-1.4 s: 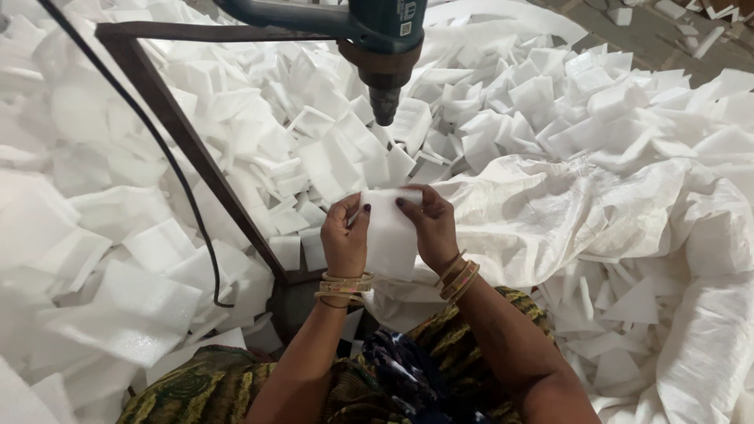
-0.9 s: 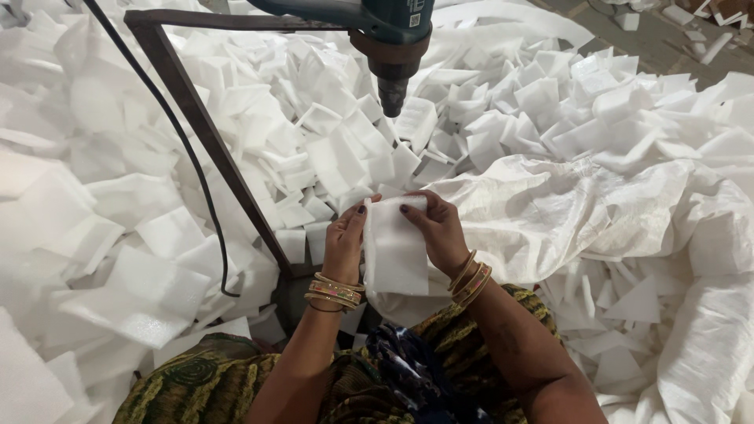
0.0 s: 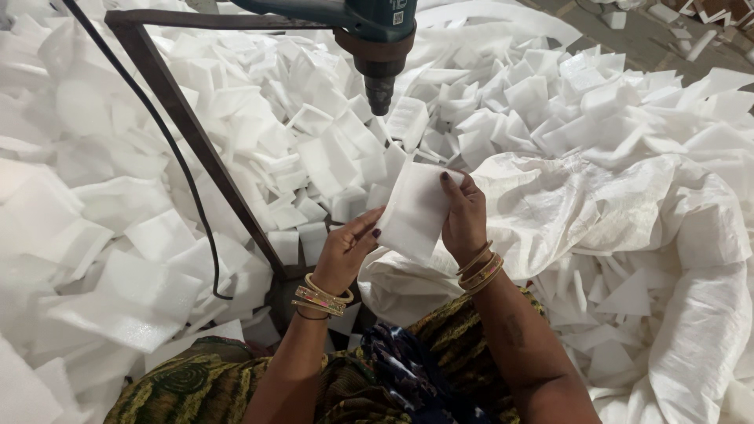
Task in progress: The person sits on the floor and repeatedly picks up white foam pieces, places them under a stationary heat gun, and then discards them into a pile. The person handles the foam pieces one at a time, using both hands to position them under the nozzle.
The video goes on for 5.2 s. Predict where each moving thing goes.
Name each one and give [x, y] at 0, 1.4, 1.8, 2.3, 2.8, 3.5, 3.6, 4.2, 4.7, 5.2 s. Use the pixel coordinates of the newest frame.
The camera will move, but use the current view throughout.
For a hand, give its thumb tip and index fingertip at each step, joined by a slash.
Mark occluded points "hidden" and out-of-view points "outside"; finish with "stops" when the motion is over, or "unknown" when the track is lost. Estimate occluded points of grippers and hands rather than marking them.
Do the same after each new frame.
white foam corner piece: [416, 211] [397, 232] [403, 253] [388, 229] [397, 205] [395, 178] [392, 190] [385, 238] [527, 118] hidden
left hand: [375, 234]/[380, 210] [365, 226]/[368, 222] [371, 234]/[371, 226] [351, 218]/[351, 213] [362, 195]/[365, 185] [361, 169]/[364, 156] [358, 184]/[360, 173] [349, 229]/[350, 226] [303, 251]/[300, 249] [292, 314]/[280, 314]
right hand: [447, 176]/[441, 176] [401, 209]/[394, 205] [389, 225]/[380, 208] [399, 216]/[390, 208] [411, 188]/[402, 184] [407, 161]/[400, 156] [400, 172]/[394, 169] [386, 223]/[382, 215] [509, 146]/[508, 118] [548, 267]/[556, 258]

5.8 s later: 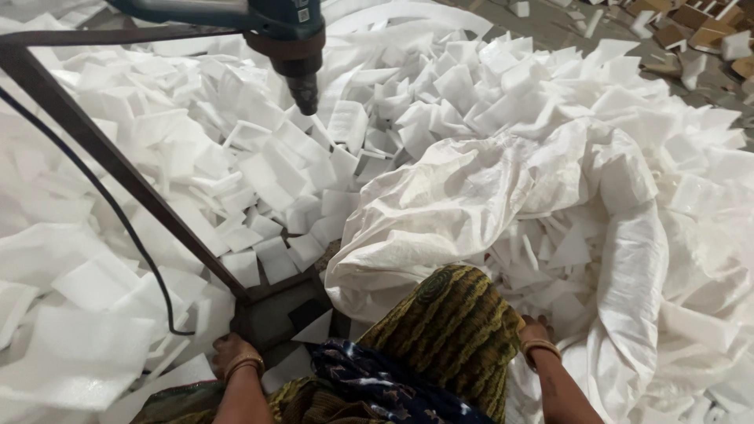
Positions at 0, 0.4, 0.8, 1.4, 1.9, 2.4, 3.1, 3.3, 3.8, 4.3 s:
folded white foam sheet: hidden hidden hidden hidden hidden [279, 266] [268, 247] [282, 227] [261, 232] [278, 234]
white foam triangle: hidden hidden [492, 266] [425, 207] [278, 235] [294, 222] [296, 215] [307, 205] [318, 207] [308, 236]
left hand: [226, 333]/[219, 346] [232, 342]/[220, 357] [219, 330]/[213, 342] [238, 329]/[229, 336] [236, 327]/[240, 338] [268, 268]/[256, 272] [261, 243]/[251, 228] [263, 250]/[247, 221] [233, 237]/[230, 235] [258, 238]/[262, 221]
right hand: [517, 317]/[517, 311] [516, 315]/[519, 317] [498, 283]/[494, 274] [439, 220]/[432, 217] [304, 243]/[289, 237] [312, 231]/[303, 202] [321, 220]/[316, 201] [326, 221]/[320, 204] [329, 219]/[331, 203] [322, 232]/[321, 228]

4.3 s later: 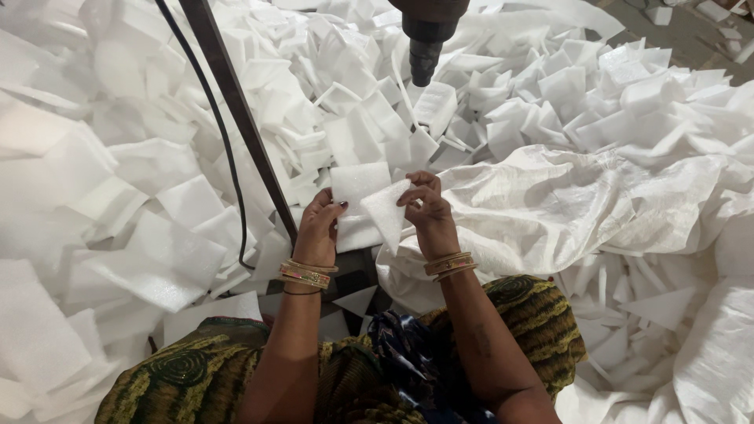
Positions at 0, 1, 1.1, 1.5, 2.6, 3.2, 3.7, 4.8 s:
folded white foam sheet: [359, 204] [369, 210] [369, 210] [366, 212] [374, 211] [380, 206] [386, 135] [388, 198]
white foam triangle: [388, 212] [399, 199] [400, 199] [395, 199] [402, 197] [408, 188] hidden hidden
left hand: [342, 202]/[348, 188] [354, 206]/[353, 183] [354, 206]/[353, 183] [351, 204]/[352, 184] [362, 206]/[362, 184] [363, 199]/[368, 182] [365, 115]/[370, 108] [370, 199]/[371, 175]
right hand: [401, 212]/[403, 207] [409, 199]/[405, 189] [408, 199]/[404, 189] [403, 199]/[400, 185] [410, 203]/[404, 178] [454, 197]/[408, 167] [471, 108]/[414, 91] [453, 210]/[431, 160]

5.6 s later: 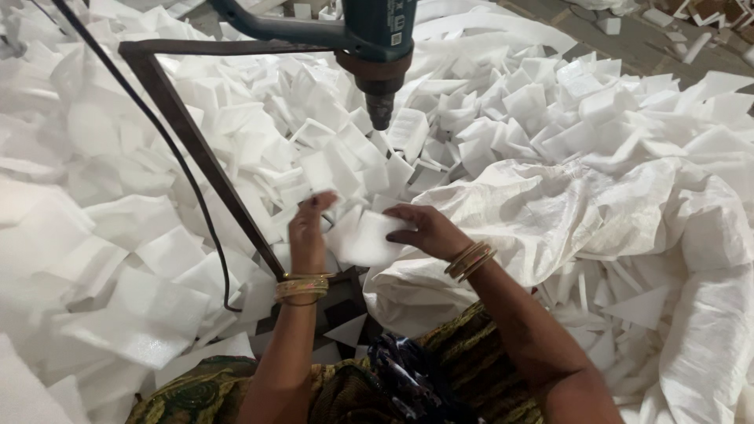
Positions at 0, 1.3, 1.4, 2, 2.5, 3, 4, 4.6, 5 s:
folded white foam sheet: [370, 239] [386, 207] [381, 215] [380, 222] [389, 217] [392, 206] [383, 219] [378, 225] [395, 272]
left hand: [317, 198]/[332, 196] [352, 170]/[367, 175] [346, 180]/[362, 185] [345, 200]/[351, 188] [369, 225]/[367, 195] [362, 184]/[368, 170] [358, 219]/[347, 187] [342, 216]/[347, 213] [336, 231]/[339, 228]
right hand: [391, 237]/[384, 216] [395, 196]/[394, 187] [390, 204]/[389, 196] [394, 207]/[389, 198] [410, 204]/[416, 175] [414, 180]/[406, 172] [397, 216]/[407, 177] [390, 236]/[399, 185] [408, 264]/[407, 250]

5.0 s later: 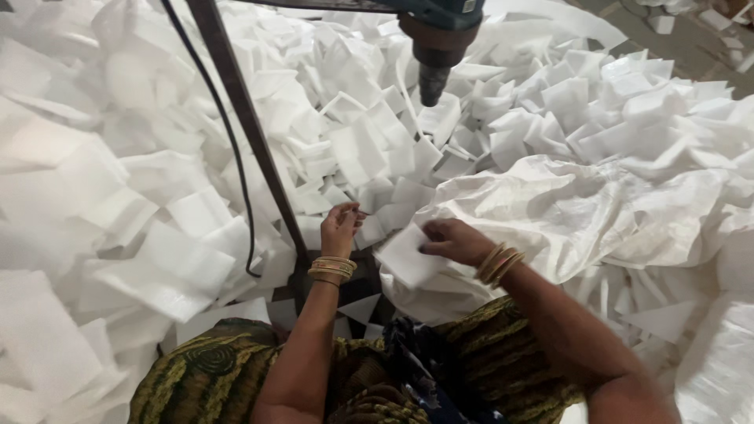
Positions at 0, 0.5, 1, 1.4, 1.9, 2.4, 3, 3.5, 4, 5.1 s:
folded white foam sheet: [410, 256] [664, 118] hidden hidden hidden hidden hidden hidden hidden hidden
folded white foam sheet: hidden hidden hidden hidden [302, 284] [355, 264] [353, 253] [394, 233] [413, 231] [388, 256]
white woven sack: [619, 245] [619, 245] [619, 245] [619, 245] [619, 245] [619, 245] [619, 245] [619, 245] [602, 276] [584, 268]
left hand: [354, 210]/[357, 208] [323, 253]/[321, 251] [271, 257]/[236, 258] [278, 261]/[270, 264] [306, 270]/[295, 277] [351, 267]/[341, 264] [352, 257]/[343, 257] [386, 233]/[382, 237] [404, 233]/[401, 232] [377, 252]/[373, 252]
right hand: [425, 249]/[424, 236] [622, 138]/[630, 127] [571, 318]/[581, 319] [550, 338]/[562, 340] [523, 310]/[532, 308] [534, 227]/[536, 216] [537, 242]/[531, 230] [695, 313]/[706, 296] [630, 338]/[655, 349] [701, 360]/[711, 364]

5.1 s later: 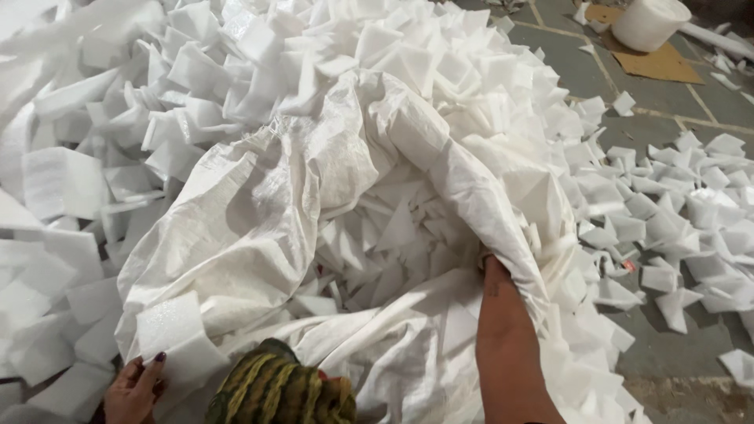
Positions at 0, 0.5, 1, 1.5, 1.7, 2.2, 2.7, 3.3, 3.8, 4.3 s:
folded white foam sheet: [180, 340] [200, 303] [242, 276] [126, 300] [109, 317] [76, 395] outside outside outside outside
white foam triangle: hidden hidden hidden hidden [200, 253] [144, 287] [121, 366] [88, 413] [116, 389] [133, 368]
white woven sack: [359, 241] [351, 236] [361, 237] [320, 245] stops
bunch of white foam triangles: hidden [406, 223] [339, 208] [257, 228] [261, 233] [312, 277] stops
left hand: [159, 351]/[157, 350] [178, 328]/[180, 325] [226, 298]/[227, 296] [105, 327]/[116, 326] [80, 341]/[90, 346] [26, 405]/[52, 407] outside outside outside/[4, 417] outside/[6, 412]
right hand: [487, 229]/[493, 226] [418, 229]/[420, 218] [335, 216]/[335, 197] [235, 225]/[233, 199] [206, 245]/[204, 216] [152, 313]/[146, 278] [131, 370]/[91, 371] outside/[72, 388] [149, 390]/[111, 352] [165, 366]/[156, 360]

